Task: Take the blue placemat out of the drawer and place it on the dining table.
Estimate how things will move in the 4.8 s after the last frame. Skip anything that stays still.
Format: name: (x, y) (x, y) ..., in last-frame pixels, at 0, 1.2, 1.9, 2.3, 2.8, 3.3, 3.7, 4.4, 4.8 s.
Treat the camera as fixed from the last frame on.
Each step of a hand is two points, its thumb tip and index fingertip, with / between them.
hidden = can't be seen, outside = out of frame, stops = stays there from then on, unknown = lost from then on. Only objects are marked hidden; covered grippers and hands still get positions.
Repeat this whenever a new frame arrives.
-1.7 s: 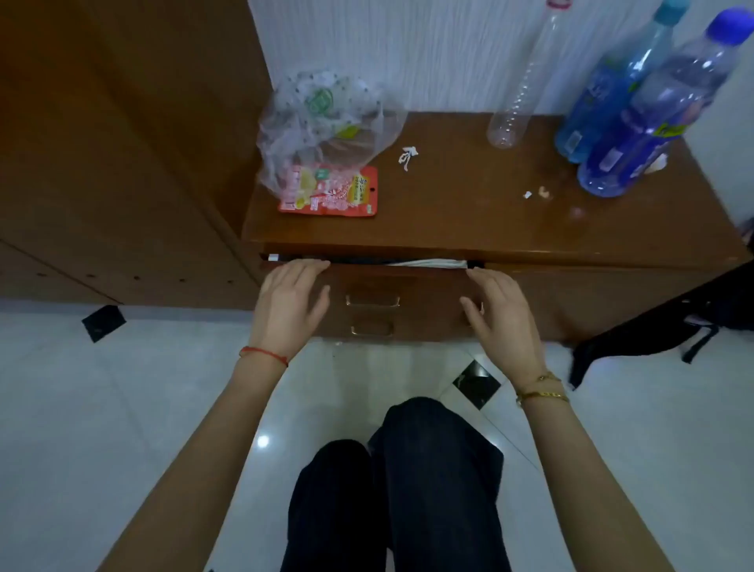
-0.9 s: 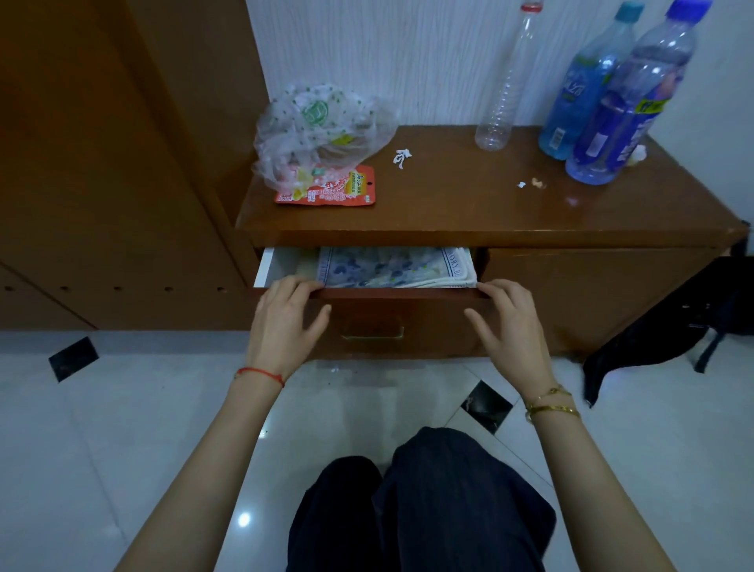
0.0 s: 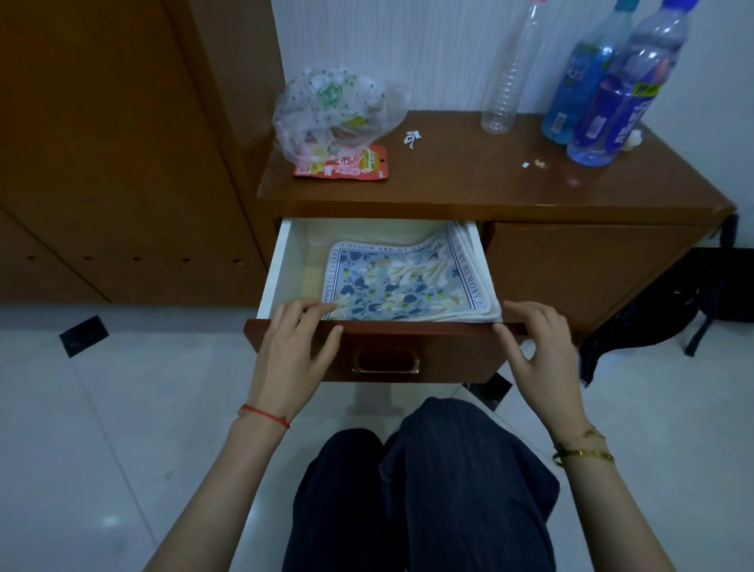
wooden drawer with white interior: (382, 295) (349, 267) stops
blue floral placemat: (406, 281) (399, 274) (399, 265) (408, 261) (509, 102) hidden hidden hidden hidden
left hand: (336, 326)/(331, 306) (339, 298)/(331, 307) (333, 283)/(318, 276) (334, 280)/(324, 268) (259, 155)/(264, 109) unknown
right hand: (499, 325)/(505, 308) (466, 266)/(471, 251) (483, 266)/(488, 262) (504, 269)/(511, 259) outside unknown

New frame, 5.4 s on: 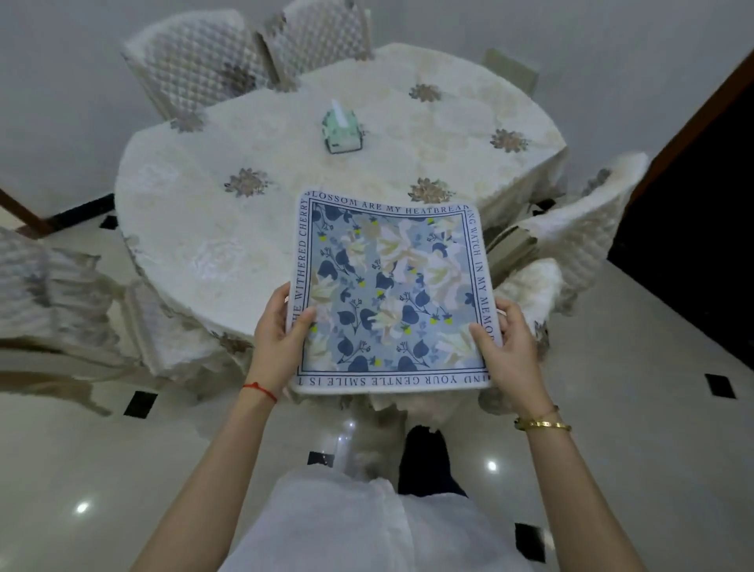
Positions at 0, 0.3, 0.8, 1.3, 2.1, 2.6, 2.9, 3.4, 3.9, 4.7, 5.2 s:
blue floral placemat: (392, 294) (367, 239) (325, 212) (313, 217) (313, 223) stops
left hand: (312, 307)/(308, 286) (304, 260)/(293, 244) (281, 230)/(270, 221) (274, 231)/(265, 226) (275, 239)/(261, 233) (279, 243)/(255, 237) (266, 237)/(245, 234) (282, 202)/(266, 188) (277, 207)/(251, 195) (278, 232)/(252, 218) (308, 248)/(282, 237)
right hand: (472, 325)/(482, 304) (440, 250)/(447, 229) (382, 203)/(385, 189) (363, 207)/(365, 195) (361, 213)/(364, 201) (361, 214)/(365, 202) (354, 204)/(358, 187) (290, 200)/(285, 185) (315, 192)/(314, 171) (338, 202)/(337, 181) (341, 236)/(336, 212)

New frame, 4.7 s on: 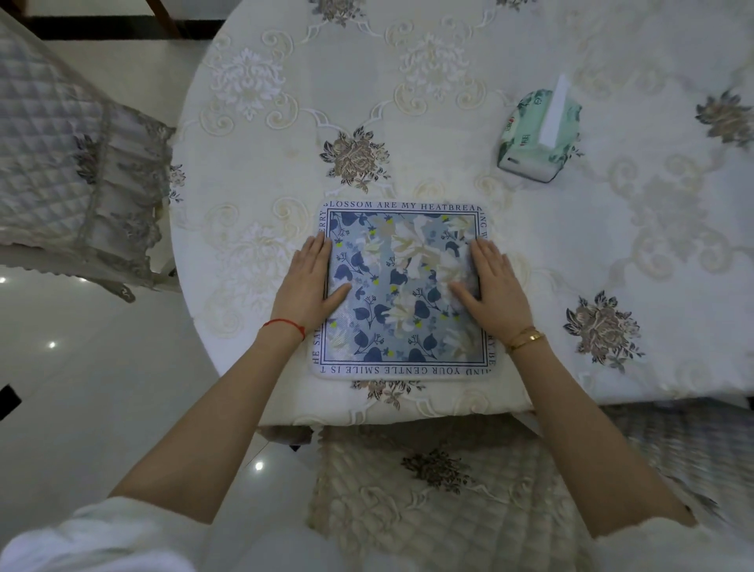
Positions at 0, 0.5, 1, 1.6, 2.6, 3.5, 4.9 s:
left hand: (347, 281)/(327, 239) (368, 343)/(347, 295) (370, 374)/(352, 325) (368, 337)/(347, 289) (363, 243)/(337, 201) (374, 308)/(358, 261) (368, 335)/(351, 288)
right hand: (454, 281)/(476, 241) (423, 346)/(441, 299) (408, 375)/(420, 326) (438, 328)/(454, 285) (437, 242)/(461, 205) (410, 313)/(424, 267) (438, 335)/(458, 290)

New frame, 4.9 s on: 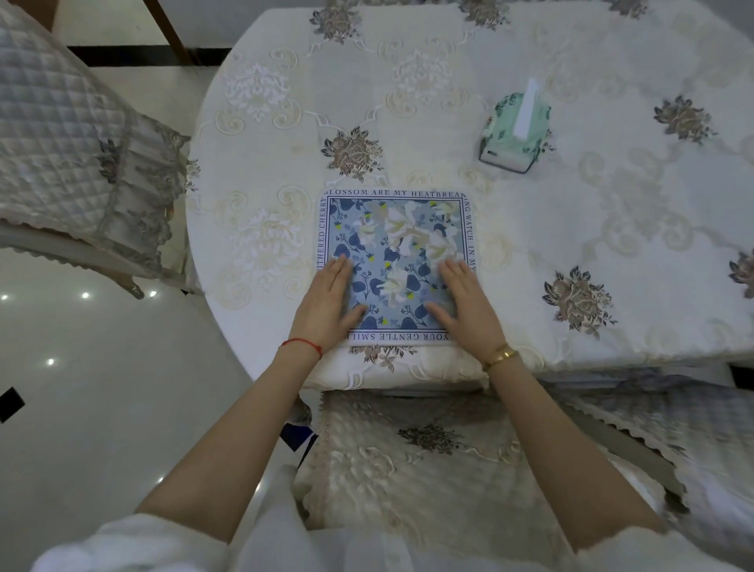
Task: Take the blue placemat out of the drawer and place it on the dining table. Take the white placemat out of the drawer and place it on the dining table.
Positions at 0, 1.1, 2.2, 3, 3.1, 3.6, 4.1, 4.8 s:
left hand: (364, 301)/(349, 260) (375, 225)/(361, 186) (345, 284)/(329, 246) (343, 339)/(327, 296) (339, 341)/(323, 300) (355, 392)/(352, 355) (342, 441)/(356, 413) outside
right hand: (428, 301)/(444, 261) (391, 228)/(403, 190) (448, 283)/(462, 247) (446, 335)/(459, 297) (455, 336)/(469, 300) (502, 412)/(514, 382) outside/(547, 552) outside

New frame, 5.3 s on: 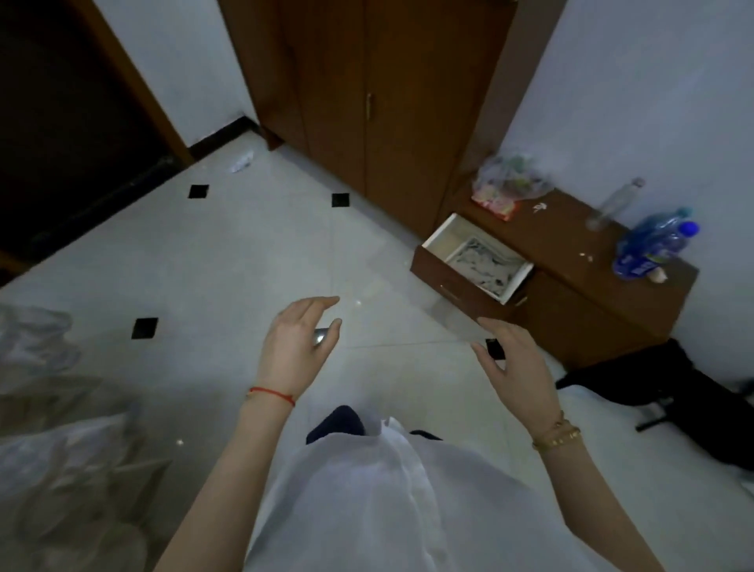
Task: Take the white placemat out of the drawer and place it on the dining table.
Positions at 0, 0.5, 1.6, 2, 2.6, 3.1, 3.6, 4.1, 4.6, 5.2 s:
white floral placemat with 'Beautiful' lettering: (483, 264) (483, 264) (483, 264) (483, 264) (481, 270) (483, 264) (484, 256) (514, 235) (584, 337) outside
left hand: (335, 321)/(334, 304) (428, 214)/(430, 204) (477, 208)/(479, 206) (459, 250)/(460, 240) (445, 267)/(442, 260) (450, 254)/(453, 251) (444, 244)/(450, 237) (455, 217)/(469, 205) (508, 281)/(539, 272) outside
right hand: (476, 347)/(480, 324) (520, 276)/(527, 262) (525, 260)/(532, 257) (505, 281)/(515, 274) (504, 289)/(515, 279) (508, 283)/(514, 280) (511, 284)/(522, 278) (543, 290)/(558, 283) (588, 424)/(614, 430) outside

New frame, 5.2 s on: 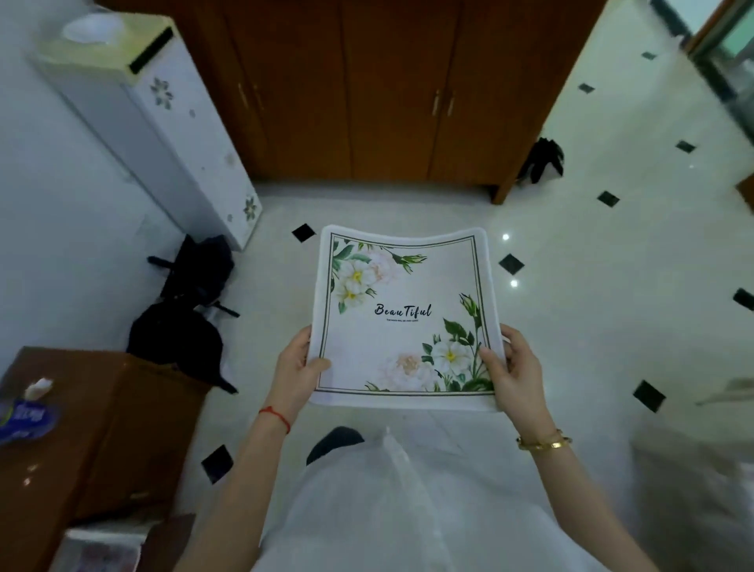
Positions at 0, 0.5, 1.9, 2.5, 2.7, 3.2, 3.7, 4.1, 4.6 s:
white floral placemat with 'Beautiful' lettering: (403, 316) (547, 257) outside outside outside outside outside outside outside
left hand: (326, 368)/(329, 330) (468, 256)/(487, 236) outside outside outside outside outside outside outside
right hand: (483, 350)/(488, 329) (600, 316)/(615, 305) outside outside outside outside outside outside outside

